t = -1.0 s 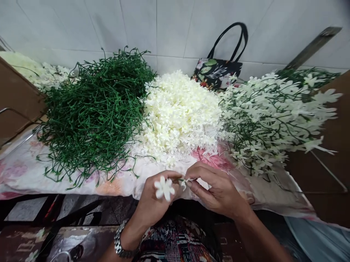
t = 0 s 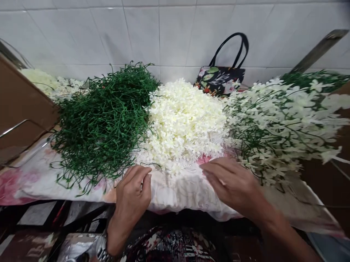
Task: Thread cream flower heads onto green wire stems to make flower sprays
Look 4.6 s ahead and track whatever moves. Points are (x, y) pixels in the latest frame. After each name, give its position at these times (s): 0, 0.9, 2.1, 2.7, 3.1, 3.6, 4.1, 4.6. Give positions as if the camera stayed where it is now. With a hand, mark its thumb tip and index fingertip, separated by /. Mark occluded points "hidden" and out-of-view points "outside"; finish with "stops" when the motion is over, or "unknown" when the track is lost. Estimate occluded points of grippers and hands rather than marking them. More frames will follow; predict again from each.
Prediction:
left hand: (147, 174)/(154, 172) (175, 180)/(181, 184) (176, 182)/(173, 188) (181, 187)/(178, 193) (178, 187)/(178, 187) (174, 190)/(174, 186) (148, 183)/(157, 183) (133, 181)/(142, 185)
right hand: (211, 170)/(203, 171) (185, 179)/(185, 179) (192, 186)/(189, 189) (185, 185)/(183, 186) (184, 190)/(182, 190) (179, 201)/(180, 174) (188, 186)/(189, 189) (188, 186)/(189, 189)

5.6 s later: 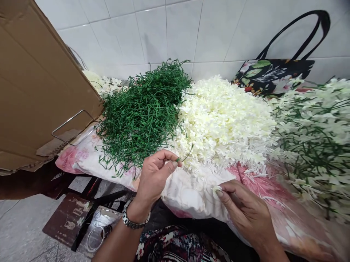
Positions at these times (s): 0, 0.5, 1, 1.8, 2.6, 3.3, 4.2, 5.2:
green wire stem: (184, 158) (206, 193) (208, 198) (202, 191) (206, 208) (203, 192) (201, 191) (197, 222)
cream flower head: (217, 191) (221, 196) (216, 197) (207, 191) (211, 194) (207, 192) stops
left hand: (179, 163)/(179, 164) (206, 191)/(204, 195) (206, 195)/(207, 204) (199, 190)/(202, 199) (204, 192)/(204, 197) (199, 191)/(203, 198) (199, 190)/(203, 200) (205, 193)/(202, 201)
right hand: (220, 191)/(220, 194) (227, 196)/(229, 202) (223, 196)/(220, 202) (212, 190)/(210, 196) (221, 197)/(215, 196) (213, 192)/(209, 193) (211, 192)/(206, 193) (216, 197)/(209, 195)

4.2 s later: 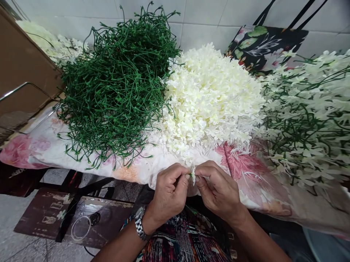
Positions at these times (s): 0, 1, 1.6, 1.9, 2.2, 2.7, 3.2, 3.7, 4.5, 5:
green wire stem: (189, 175) (185, 209) (183, 207) (183, 206) (183, 205) (188, 201) (182, 206) (186, 203) (187, 192) (184, 190)
cream flower head: (194, 174) (194, 177) (192, 175) (192, 174) (191, 174) (193, 175) (193, 177) (192, 176) (196, 198) (175, 190)
left hand: (186, 174)/(191, 183) (193, 177)/(190, 186) (190, 175)/(189, 185) (188, 173)/(189, 183) (188, 173)/(188, 182) (192, 175)/(190, 182) (189, 175)/(189, 187) (191, 173)/(188, 182) (199, 202)/(202, 191) (197, 193)/(196, 196)
right hand: (199, 174)/(195, 177) (205, 180)/(198, 180) (201, 176)/(193, 179) (198, 174)/(192, 178) (197, 173)/(191, 178) (200, 175)/(195, 178) (201, 177)/(195, 181) (203, 178)/(194, 177) (214, 196)/(201, 194) (201, 206)/(185, 197)

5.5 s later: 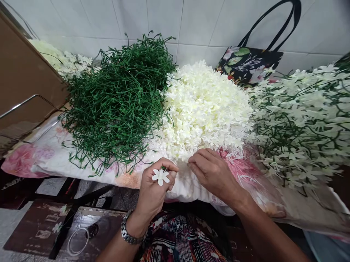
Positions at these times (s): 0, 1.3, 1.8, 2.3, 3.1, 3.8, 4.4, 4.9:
green wire stem: (164, 170) (171, 171) (184, 190) (185, 193) (179, 183) (188, 186) (192, 191) (189, 187)
cream flower head: (161, 176) (170, 175) (186, 196) (186, 200) (176, 191) (181, 196) (186, 199) (188, 193)
cream flower head: hidden hidden (194, 175) (196, 179) (195, 186) (206, 192) (201, 191) (196, 185)
left hand: (178, 171)/(177, 172) (180, 170)/(178, 174) (180, 187)/(194, 183) (182, 192)/(198, 188) (193, 184)/(194, 187) (185, 191)/(202, 182) (187, 192)/(200, 196) (189, 187)/(196, 190)
right hand: (192, 161)/(191, 166) (204, 176)/(203, 183) (201, 178)/(201, 186) (204, 182)/(202, 188) (202, 189)/(199, 191) (212, 191)/(211, 195) (207, 190)/(203, 197) (202, 183)/(198, 187)

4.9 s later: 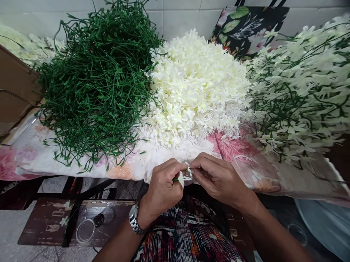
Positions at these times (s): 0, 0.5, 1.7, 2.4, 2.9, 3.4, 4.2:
green wire stem: (182, 173) (179, 176) (178, 172) (192, 163) hidden hidden hidden
cream flower head: (189, 170) (188, 170) (188, 168) (213, 171) hidden hidden hidden
left hand: (182, 173)/(189, 176) (176, 176)/(188, 175) (177, 176)/(187, 177) (190, 173)/(193, 155) unknown
right hand: (194, 168)/(190, 173) (193, 167)/(190, 173) (194, 166)/(190, 172) (222, 168)/(215, 170) outside unknown

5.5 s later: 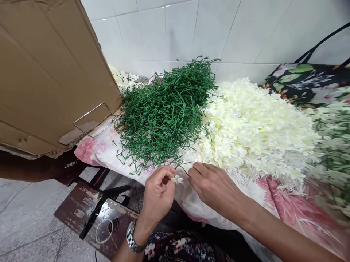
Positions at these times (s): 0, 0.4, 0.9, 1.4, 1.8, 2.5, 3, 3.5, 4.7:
cream flower head: (177, 180) (191, 188) (202, 184) (228, 198) (231, 199) (236, 203) (245, 209) (247, 212) (243, 212)
green wire stem: (184, 167) (195, 179) (195, 176) (195, 176) (195, 176) (195, 176) (195, 176) (195, 176) (198, 180)
left hand: (170, 180)/(175, 184) (182, 188)/(190, 193) (193, 183)/(200, 190) (216, 195)/(222, 202) (220, 198)/(223, 203) (227, 206)/(227, 209) (240, 211)/(239, 214) (244, 214)/(246, 217) (188, 175)/(193, 180)
right hand: (195, 176)/(193, 182) (207, 194)/(203, 200) (257, 182)/(254, 185) (250, 191)/(249, 196) (248, 186)/(244, 190) (276, 209)/(268, 206) (256, 215)/(255, 214) (251, 215)/(249, 216) (249, 215)/(248, 217)

